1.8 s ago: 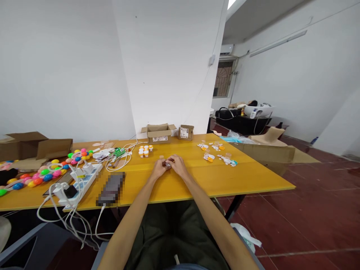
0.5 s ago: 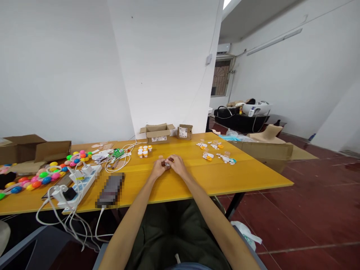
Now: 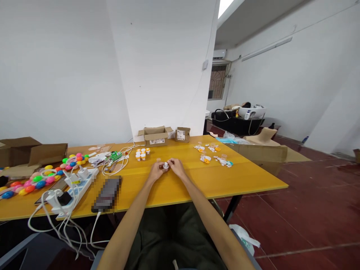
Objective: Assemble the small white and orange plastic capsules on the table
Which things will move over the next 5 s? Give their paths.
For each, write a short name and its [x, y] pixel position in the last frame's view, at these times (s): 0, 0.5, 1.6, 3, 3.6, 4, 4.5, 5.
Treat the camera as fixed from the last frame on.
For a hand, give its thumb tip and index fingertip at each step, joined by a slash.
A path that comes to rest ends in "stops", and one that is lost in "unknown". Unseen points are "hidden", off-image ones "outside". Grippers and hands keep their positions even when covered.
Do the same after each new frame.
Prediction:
left hand: [168, 170]/[168, 169] [168, 170]/[168, 167] [167, 169]/[167, 166] [157, 168]/[161, 158] [166, 172]/[166, 161] stops
right hand: [166, 163]/[165, 165] [167, 166]/[164, 166] [163, 163]/[162, 166] [164, 160]/[163, 164] [167, 166]/[162, 162] [162, 163]/[160, 159] [162, 167]/[158, 164] [162, 166]/[158, 163]

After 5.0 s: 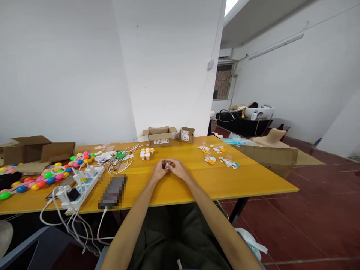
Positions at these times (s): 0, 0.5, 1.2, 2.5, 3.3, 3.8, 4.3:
left hand: [171, 170]/[168, 163] [171, 169]/[168, 163] [168, 162]/[167, 161] [166, 157]/[165, 165] stops

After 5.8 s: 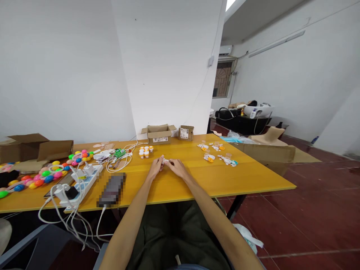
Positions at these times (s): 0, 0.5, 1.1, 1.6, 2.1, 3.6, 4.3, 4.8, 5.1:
right hand: [163, 162]/[166, 169] [162, 165]/[166, 167] [164, 162]/[166, 164] [163, 163]/[164, 163] stops

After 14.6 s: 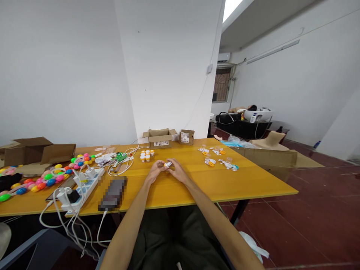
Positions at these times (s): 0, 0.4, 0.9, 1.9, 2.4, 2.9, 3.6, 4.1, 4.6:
white and orange plastic capsule: [168, 164] [166, 165] [167, 166] [146, 154] [145, 154] [148, 159] stops
white and orange capsule parts: [210, 162] [210, 162] [210, 162] [210, 162] [210, 162] [208, 161] [205, 160] [196, 161] [173, 167]
left hand: [168, 167]/[164, 164] [169, 166]/[165, 164] [170, 169]/[166, 164] [151, 160]/[154, 155] [152, 157]/[154, 151] [166, 167]/[169, 168] [167, 168]/[169, 169] [167, 170]/[170, 170] [165, 166]/[167, 165]
right hand: [166, 169]/[163, 162] [167, 169]/[164, 165] [167, 172]/[163, 166] [167, 171]/[166, 164] [169, 174]/[168, 169] [197, 162]/[200, 155] [201, 159]/[205, 156] [193, 164]/[193, 162] [169, 171]/[169, 168]

